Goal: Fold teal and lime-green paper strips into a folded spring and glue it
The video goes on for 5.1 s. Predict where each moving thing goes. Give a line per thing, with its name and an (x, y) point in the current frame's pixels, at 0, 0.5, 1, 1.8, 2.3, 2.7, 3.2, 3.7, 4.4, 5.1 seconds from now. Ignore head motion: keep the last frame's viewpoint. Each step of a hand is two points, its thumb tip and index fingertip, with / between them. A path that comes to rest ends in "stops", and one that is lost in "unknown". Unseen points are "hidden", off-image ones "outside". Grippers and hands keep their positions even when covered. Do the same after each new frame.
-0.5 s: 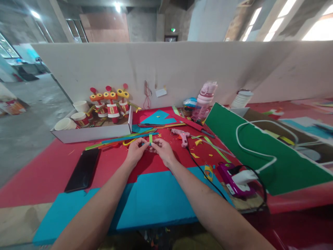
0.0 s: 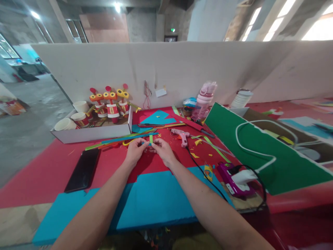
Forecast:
right hand: (151, 143)/(153, 143) (151, 142)/(153, 142) (151, 142)/(154, 142) (151, 143)/(154, 144) (151, 144)/(154, 144) (159, 135)/(159, 140) (151, 143)/(152, 142) (150, 143)/(150, 141) (150, 144)/(150, 143) (155, 139)/(157, 139)

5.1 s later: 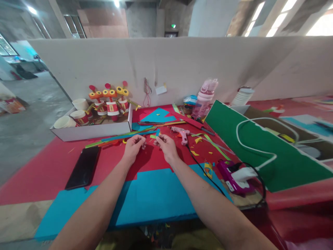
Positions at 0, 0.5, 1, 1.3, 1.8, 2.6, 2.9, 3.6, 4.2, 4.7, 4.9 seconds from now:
teal and lime-green folded paper strips: (156, 136) (152, 140) stops
right hand: (155, 136)/(157, 137) (150, 142)/(152, 142) (148, 142)/(151, 143) (150, 142)/(153, 141) (150, 142)/(154, 142) (151, 141)/(154, 141) (152, 140)/(153, 139) (151, 139)/(151, 140) (152, 139)/(153, 140) (150, 140)/(150, 141) (150, 141)/(150, 141)

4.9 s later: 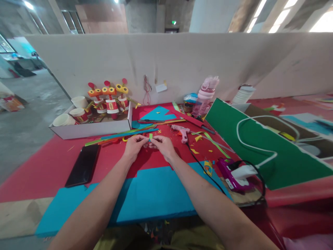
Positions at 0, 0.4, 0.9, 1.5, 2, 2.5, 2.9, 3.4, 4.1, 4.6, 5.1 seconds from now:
left hand: (150, 139)/(149, 140) (144, 135)/(143, 137) (151, 134)/(153, 137) (149, 134)/(149, 138) (151, 135)/(150, 136) (151, 135)/(152, 137) (148, 133)/(149, 137) (153, 136)/(154, 138) (150, 135)/(149, 137) (152, 137)/(151, 139) (152, 137)/(151, 139)
right hand: (150, 138)/(150, 139) (155, 134)/(155, 135) (157, 135)/(156, 136) (152, 135)/(153, 137) (152, 136)/(154, 137) (153, 137)/(154, 137) (154, 136)/(154, 136) (154, 136)/(153, 135) (160, 131)/(160, 134) (160, 131)/(156, 135) (153, 136)/(153, 136)

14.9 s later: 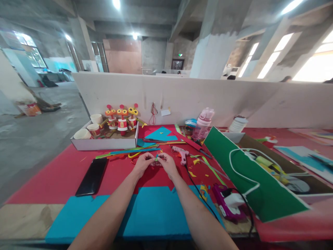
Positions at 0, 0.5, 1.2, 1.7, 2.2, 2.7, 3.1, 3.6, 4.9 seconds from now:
pink hot glue gun: (182, 152) (182, 152) (182, 152) (181, 152) (179, 151) (171, 160) (169, 160) (167, 160) (166, 161)
right hand: (157, 157)/(158, 156) (156, 158)/(157, 158) (169, 154)/(169, 154) (182, 157)/(183, 156) (180, 153)/(177, 156) (172, 165)/(170, 165) (169, 165)/(168, 162) (167, 166)/(167, 160) (167, 167)/(166, 160)

